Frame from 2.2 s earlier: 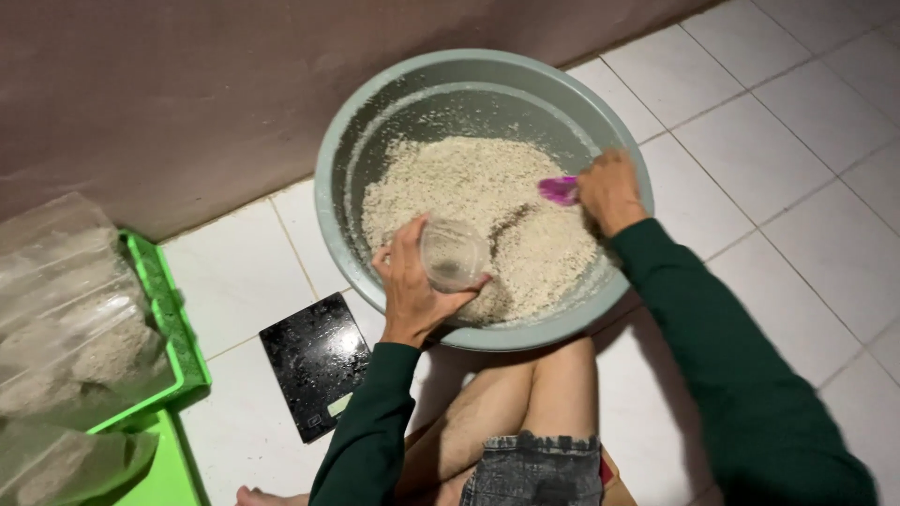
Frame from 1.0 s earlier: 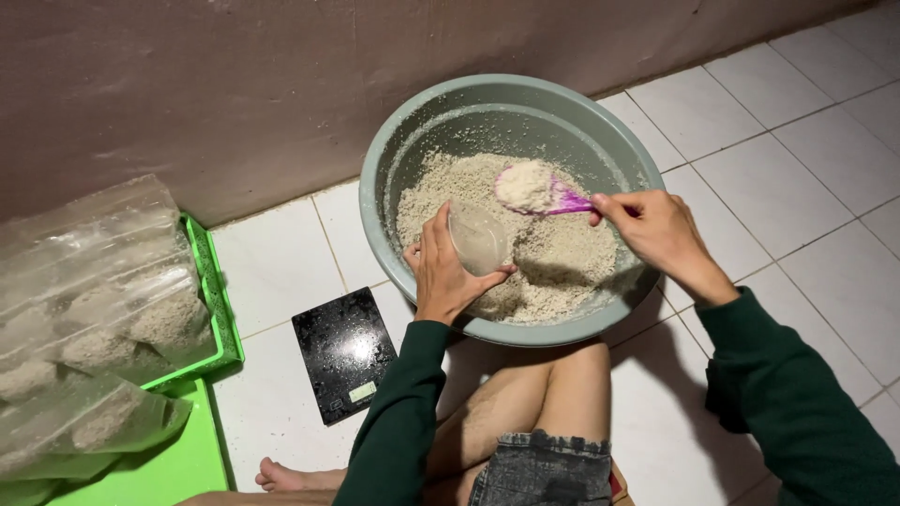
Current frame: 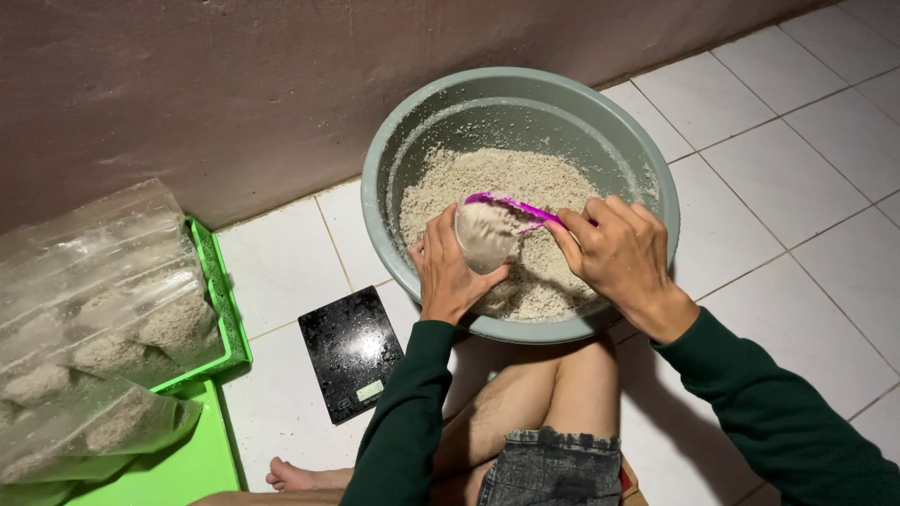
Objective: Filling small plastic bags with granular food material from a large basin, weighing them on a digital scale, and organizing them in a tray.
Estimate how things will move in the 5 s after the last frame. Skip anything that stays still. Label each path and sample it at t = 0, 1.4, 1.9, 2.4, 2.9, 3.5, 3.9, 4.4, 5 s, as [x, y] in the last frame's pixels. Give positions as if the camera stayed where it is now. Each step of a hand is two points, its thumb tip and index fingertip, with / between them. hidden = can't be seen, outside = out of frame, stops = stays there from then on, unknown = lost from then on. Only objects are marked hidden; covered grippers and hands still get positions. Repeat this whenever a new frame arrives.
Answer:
purple plastic scoop: [523, 211] [567, 235] [574, 252] [565, 192] [536, 211] [523, 210] [527, 211] [575, 203] [571, 247]
right hand: [557, 219]/[566, 218] [587, 236]/[602, 241] [598, 247]/[606, 265] [603, 205]/[598, 215] [573, 224]/[571, 224] [562, 230]/[567, 224] [567, 226]/[574, 218] [605, 211]/[615, 216] [590, 247]/[602, 244]

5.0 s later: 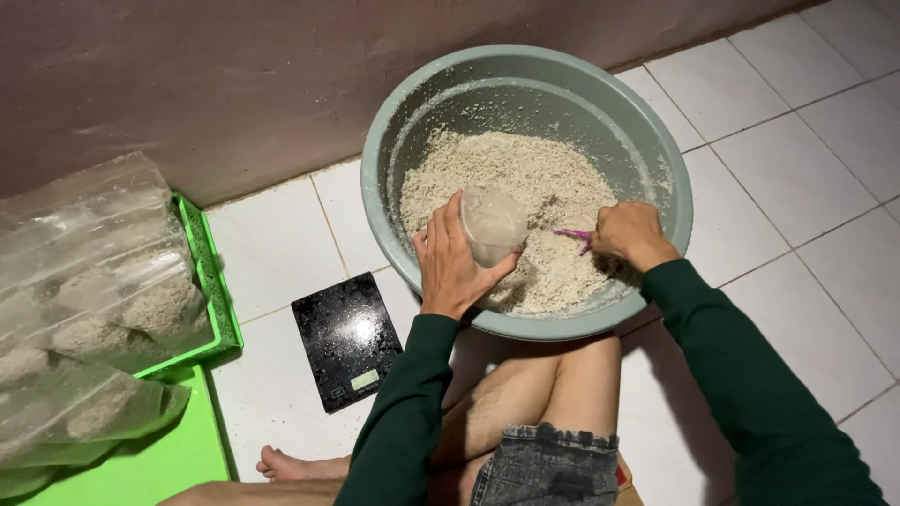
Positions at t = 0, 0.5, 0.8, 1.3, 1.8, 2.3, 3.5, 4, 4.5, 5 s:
purple plastic scoop: [577, 236] [575, 243] [583, 204] [549, 196] [541, 198] [536, 200] [604, 197] [581, 237] [578, 244] [571, 185]
right hand: [596, 237]/[609, 234] [602, 242]/[605, 256] [618, 210]/[618, 224] [589, 205]/[586, 218] [576, 217]/[577, 210] [573, 218]/[578, 217] [629, 200]/[640, 204] [605, 235]/[612, 243] [609, 244]/[612, 258] [612, 198]/[607, 207]

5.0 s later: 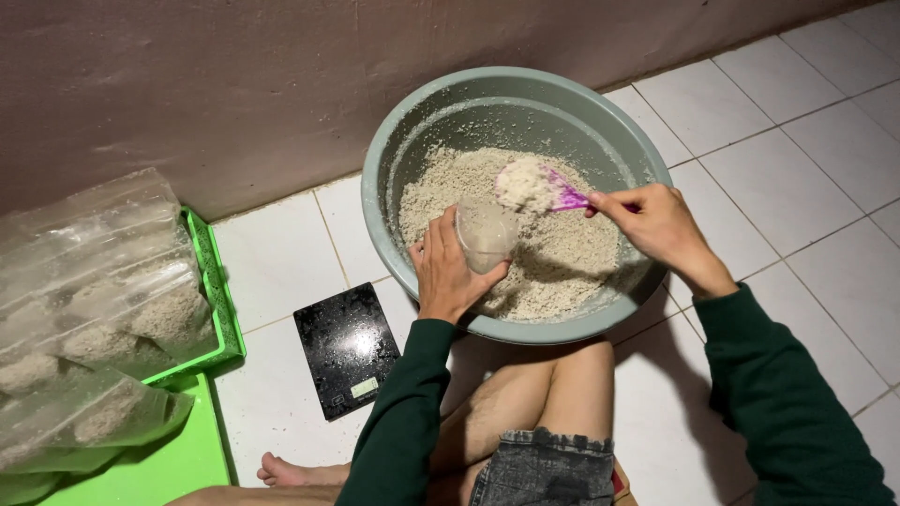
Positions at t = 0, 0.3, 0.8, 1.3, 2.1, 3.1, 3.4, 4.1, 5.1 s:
purple plastic scoop: [560, 194] [537, 205] [531, 207] [527, 212] [600, 209] [571, 250] [569, 200] [533, 210] [551, 185]
right hand: [599, 205]/[594, 214] [575, 214]/[569, 216] [563, 223]/[566, 218] [563, 225]/[570, 225] [627, 211]/[630, 219] [598, 248]/[602, 261] [607, 210]/[606, 224] [568, 224]/[567, 216] [597, 209]/[597, 205]

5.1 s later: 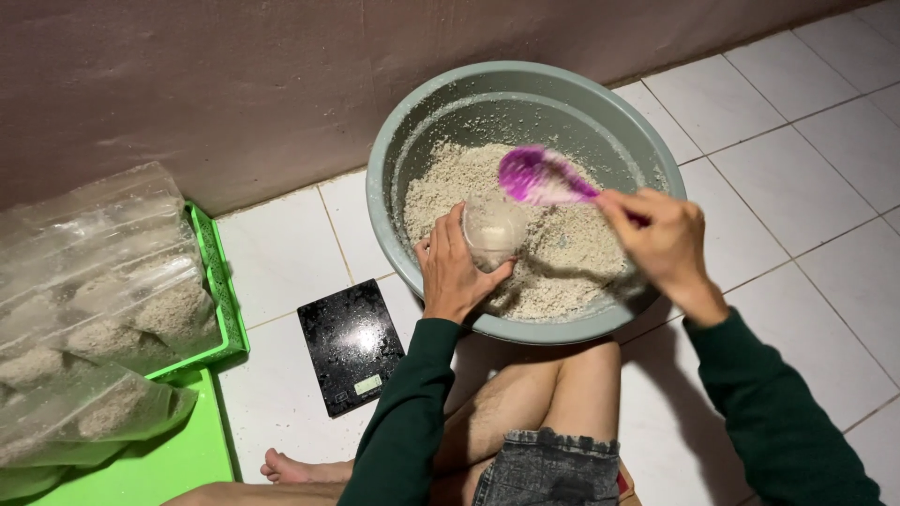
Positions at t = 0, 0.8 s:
purple plastic scoop: [557, 183] [572, 222]
right hand: [604, 207]/[604, 203] [597, 225]/[601, 228]

